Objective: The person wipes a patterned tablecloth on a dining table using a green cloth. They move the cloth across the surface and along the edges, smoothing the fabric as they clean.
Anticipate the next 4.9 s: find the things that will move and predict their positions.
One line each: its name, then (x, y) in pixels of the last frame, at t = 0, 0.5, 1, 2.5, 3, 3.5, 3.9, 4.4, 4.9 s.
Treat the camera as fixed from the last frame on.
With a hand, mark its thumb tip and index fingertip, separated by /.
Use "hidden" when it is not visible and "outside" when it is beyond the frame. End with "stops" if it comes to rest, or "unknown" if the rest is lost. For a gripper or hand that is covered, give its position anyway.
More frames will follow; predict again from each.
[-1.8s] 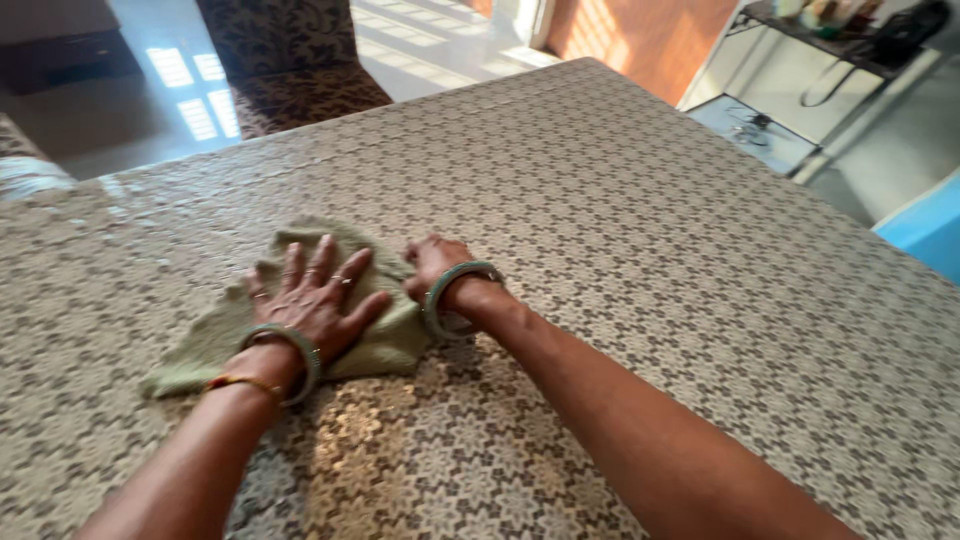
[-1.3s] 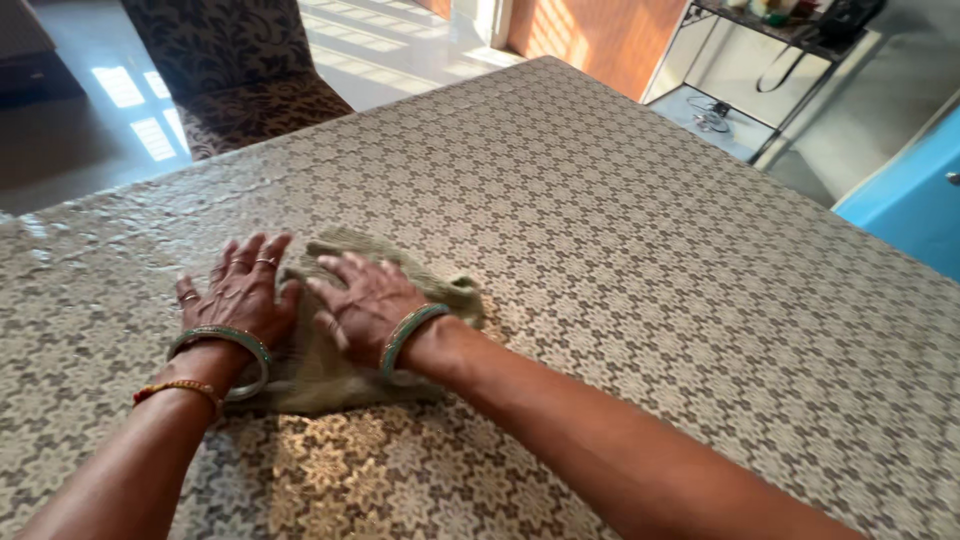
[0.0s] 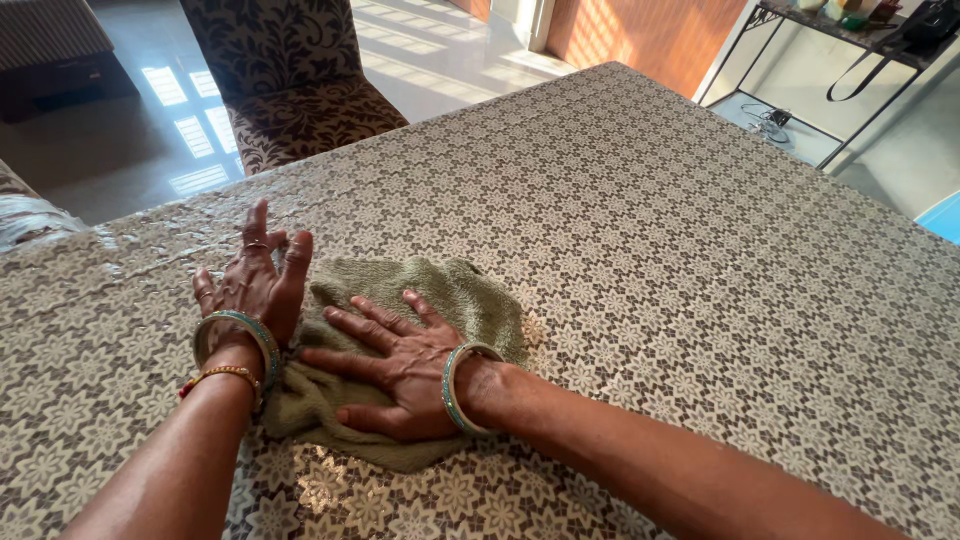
green cloth: (398, 357) (394, 262) (368, 234) (379, 195) (428, 161) (517, 193) (525, 238) (499, 192) (480, 158)
left hand: (303, 232)/(251, 198) (324, 244)/(276, 203) (283, 254)/(248, 216) (351, 175)/(297, 146) (361, 198)/(302, 157) (343, 203)/(299, 178) (358, 196)/(338, 181) (432, 143)/(407, 132) (451, 98)/(405, 91)
right hand: (340, 417)/(308, 353) (334, 237)/(331, 194) (322, 233)/(302, 199) (313, 192)/(298, 153) (412, 122)/(408, 102) (481, 172)/(491, 150) (482, 214)/(524, 177) (456, 160)/(460, 121) (443, 119)/(432, 97)

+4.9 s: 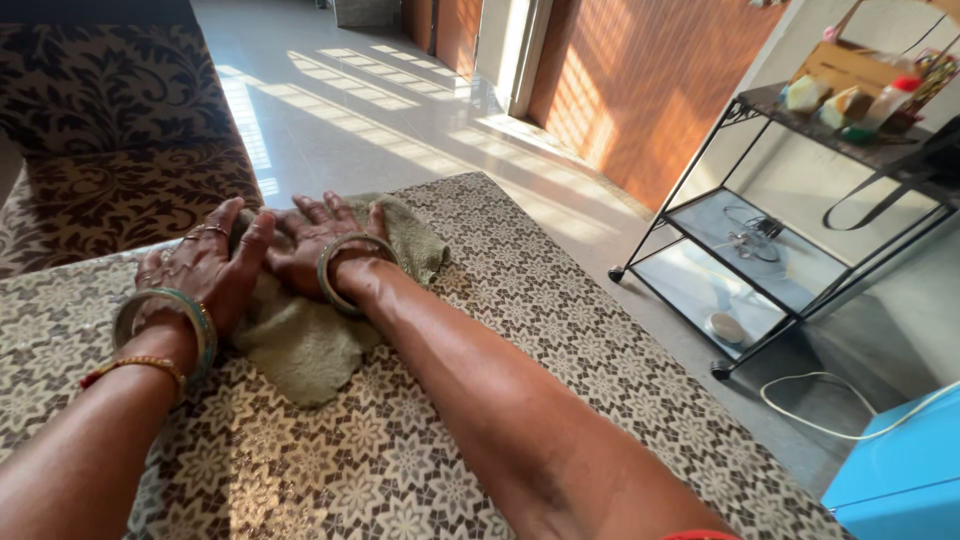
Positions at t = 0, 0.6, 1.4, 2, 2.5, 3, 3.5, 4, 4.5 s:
green cloth: (333, 293) (408, 256) (476, 394) (418, 255) (441, 259) (505, 452) (497, 431) (451, 518) outside
left hand: (268, 221)/(230, 199) (298, 281)/(253, 239) (368, 279)/(352, 235) (368, 285)/(350, 235) (369, 283)/(353, 233) (368, 272)/(350, 230) (326, 398)/(315, 332) outside/(227, 444) outside
right hand: (259, 246)/(273, 207) (398, 216)/(430, 180) (443, 334)/(478, 272) (400, 200)/(423, 175) (414, 247)/(422, 203) (464, 474)/(451, 390) (426, 416)/(445, 332) outside/(327, 497) outside

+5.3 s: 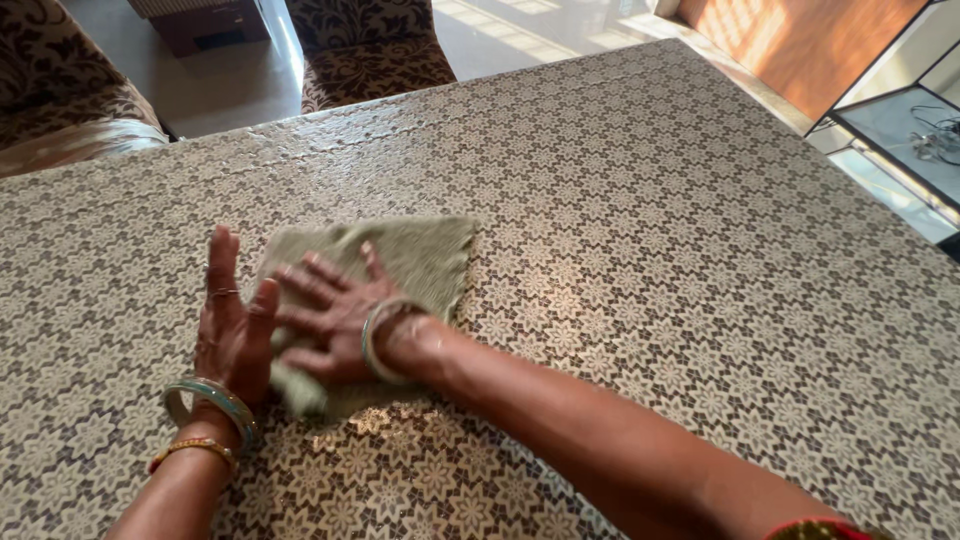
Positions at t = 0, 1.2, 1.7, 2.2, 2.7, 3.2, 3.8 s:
green cloth: (365, 309) (638, 298) (622, 194) (638, 201) (691, 272) (795, 439) (798, 522)
left hand: (268, 281)/(215, 222) (575, 270)/(540, 218) (614, 243)/(559, 204) (593, 242)/(546, 196) (532, 201)/(496, 188) (576, 314)/(544, 264) (571, 398)/(541, 335)
right hand: (283, 362)/(268, 307) (622, 274)/(647, 217) (599, 169)/(637, 123) (620, 180)/(644, 134) (681, 260)/(693, 202) (780, 437)/(786, 343) (746, 505)/(773, 390)

